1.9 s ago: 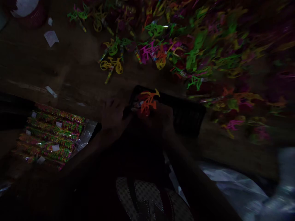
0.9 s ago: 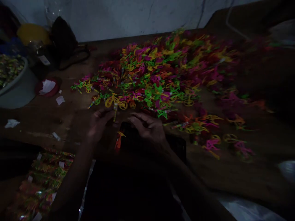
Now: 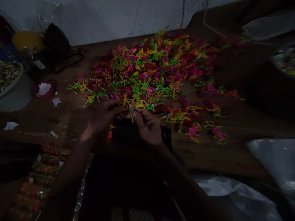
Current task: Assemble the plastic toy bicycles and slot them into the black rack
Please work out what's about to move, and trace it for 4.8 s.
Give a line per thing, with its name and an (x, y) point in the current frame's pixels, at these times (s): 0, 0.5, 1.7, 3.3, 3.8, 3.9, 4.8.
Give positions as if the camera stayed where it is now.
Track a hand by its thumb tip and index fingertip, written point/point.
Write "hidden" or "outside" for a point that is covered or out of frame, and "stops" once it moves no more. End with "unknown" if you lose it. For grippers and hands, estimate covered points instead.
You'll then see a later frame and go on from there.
yellow toy bicycle: (134, 105) (138, 115) (133, 121) (132, 122) (131, 122) (132, 122) (120, 114)
left hand: (125, 109)/(125, 103) (114, 108)/(114, 102) (112, 136)/(113, 132) (117, 143)/(110, 121) (116, 125)/(120, 123) (115, 125)/(119, 122) (116, 125)/(116, 119)
right hand: (132, 111)/(128, 117) (132, 122)/(130, 121) (128, 126)/(126, 126) (129, 127)/(128, 127) (129, 128)/(127, 127) (129, 126)/(127, 127) (119, 118)/(116, 117)

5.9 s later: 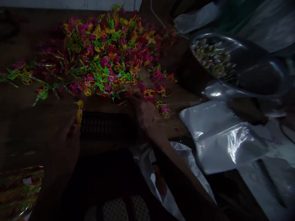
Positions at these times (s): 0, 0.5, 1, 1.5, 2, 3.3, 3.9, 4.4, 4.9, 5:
yellow toy bicycle: (80, 112) (81, 112) (82, 114) (84, 113) stops
green toy bicycle with pink handlebar: hidden hidden hidden (106, 123) (104, 125) (103, 127) (100, 125) (91, 131) (88, 129) (89, 132)
left hand: (78, 125)/(79, 116) (79, 125)/(80, 118) (82, 126)/(84, 119) (85, 126)/(86, 119) (85, 125)/(86, 120) (88, 123)/(88, 122) (88, 124)/(90, 120) (85, 124)/(87, 120) (94, 128)/(77, 107) (96, 131)/(77, 109)

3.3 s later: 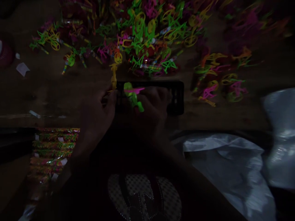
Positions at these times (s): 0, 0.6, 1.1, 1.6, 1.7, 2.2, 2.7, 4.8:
yellow toy bicycle: (114, 76) (114, 75) (113, 76) (113, 77) (113, 77) (114, 75) (119, 72) (114, 72)
green toy bicycle with pink handlebar: (133, 97) (128, 96) (117, 102) (115, 98) (116, 101) (113, 100) hidden hidden
orange and red toy bicycle: hidden hidden hidden hidden hidden hidden (133, 98) (120, 76)
left hand: (116, 90)/(115, 90) (116, 91)/(119, 87) (112, 90)/(114, 87) (123, 97)/(104, 69) (124, 101)/(104, 72) (116, 105)/(113, 83) (125, 89)/(124, 53) (112, 86)/(124, 53)
right hand: (129, 100)/(124, 98) (122, 102)/(118, 103) (119, 103)/(113, 104) (119, 105)/(114, 106) (124, 102)/(117, 98) (119, 89)/(115, 94) (135, 82)/(131, 82) (118, 81)/(117, 84)

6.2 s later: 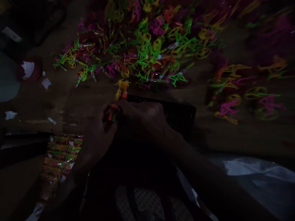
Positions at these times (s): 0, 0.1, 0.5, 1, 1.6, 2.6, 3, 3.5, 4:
orange toy bicycle: (110, 115) (109, 114) (108, 111) (113, 108) (124, 115) hidden hidden hidden hidden
green toy bicycle with pink handlebar: (114, 113) (114, 112) (115, 108) (121, 106) (125, 113) (125, 115) stops
right hand: (120, 117)/(115, 106) (117, 119)/(115, 107) (121, 103)/(119, 104) (129, 111)/(125, 108) (125, 117)/(119, 111) (128, 124)/(122, 109) (127, 122)/(123, 106) (126, 122)/(121, 106) (139, 105)/(128, 97)

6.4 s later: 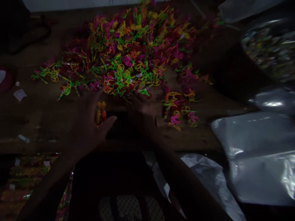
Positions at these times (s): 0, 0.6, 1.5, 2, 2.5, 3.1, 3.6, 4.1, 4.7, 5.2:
yellow toy bicycle: (99, 112) (97, 112) hidden hidden (95, 116) (97, 114) (95, 111) (95, 114) (94, 105) hidden
orange and red toy bicycle: (104, 113) (104, 113) (104, 113) (104, 113) (104, 113) (102, 114) (100, 117) (98, 118) (98, 112) (101, 110)
green toy bicycle with red wheels: (141, 92) (136, 101) (139, 110) (144, 109) (122, 130) (110, 133) (102, 137) (98, 139) hidden hidden
left hand: (112, 116)/(110, 93) (100, 115)/(109, 104) (131, 119)/(131, 112) (134, 115)/(133, 111) unknown
right hand: (126, 102)/(123, 102) (135, 107)/(135, 108) (126, 131)/(127, 124) (127, 125)/(130, 125) (116, 134)/(115, 135) (109, 136)/(105, 138) (106, 138)/(102, 141) (116, 124)/(111, 125) (127, 86)/(129, 90) (145, 105)/(145, 106)

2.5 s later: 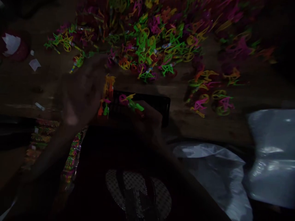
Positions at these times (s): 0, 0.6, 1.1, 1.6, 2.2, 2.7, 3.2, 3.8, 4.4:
yellow toy bicycle: (106, 87) (108, 85) (106, 81) (106, 84) (106, 74) hidden hidden hidden hidden
green toy bicycle with red wheels: (134, 105) (120, 108) (111, 110) (107, 110) hidden hidden hidden hidden hidden
green toy bicycle with pink wheels: hidden hidden hidden hidden hidden (168, 74) (159, 85) (141, 88) (125, 83)
right hand: (127, 108)/(125, 110) (118, 111)/(114, 113) (115, 113)/(110, 116) (127, 99)/(122, 99) (146, 56)/(147, 64) (165, 80)/(165, 82) (162, 89)/(158, 89) (131, 95)/(129, 100) (120, 89)/(117, 93)

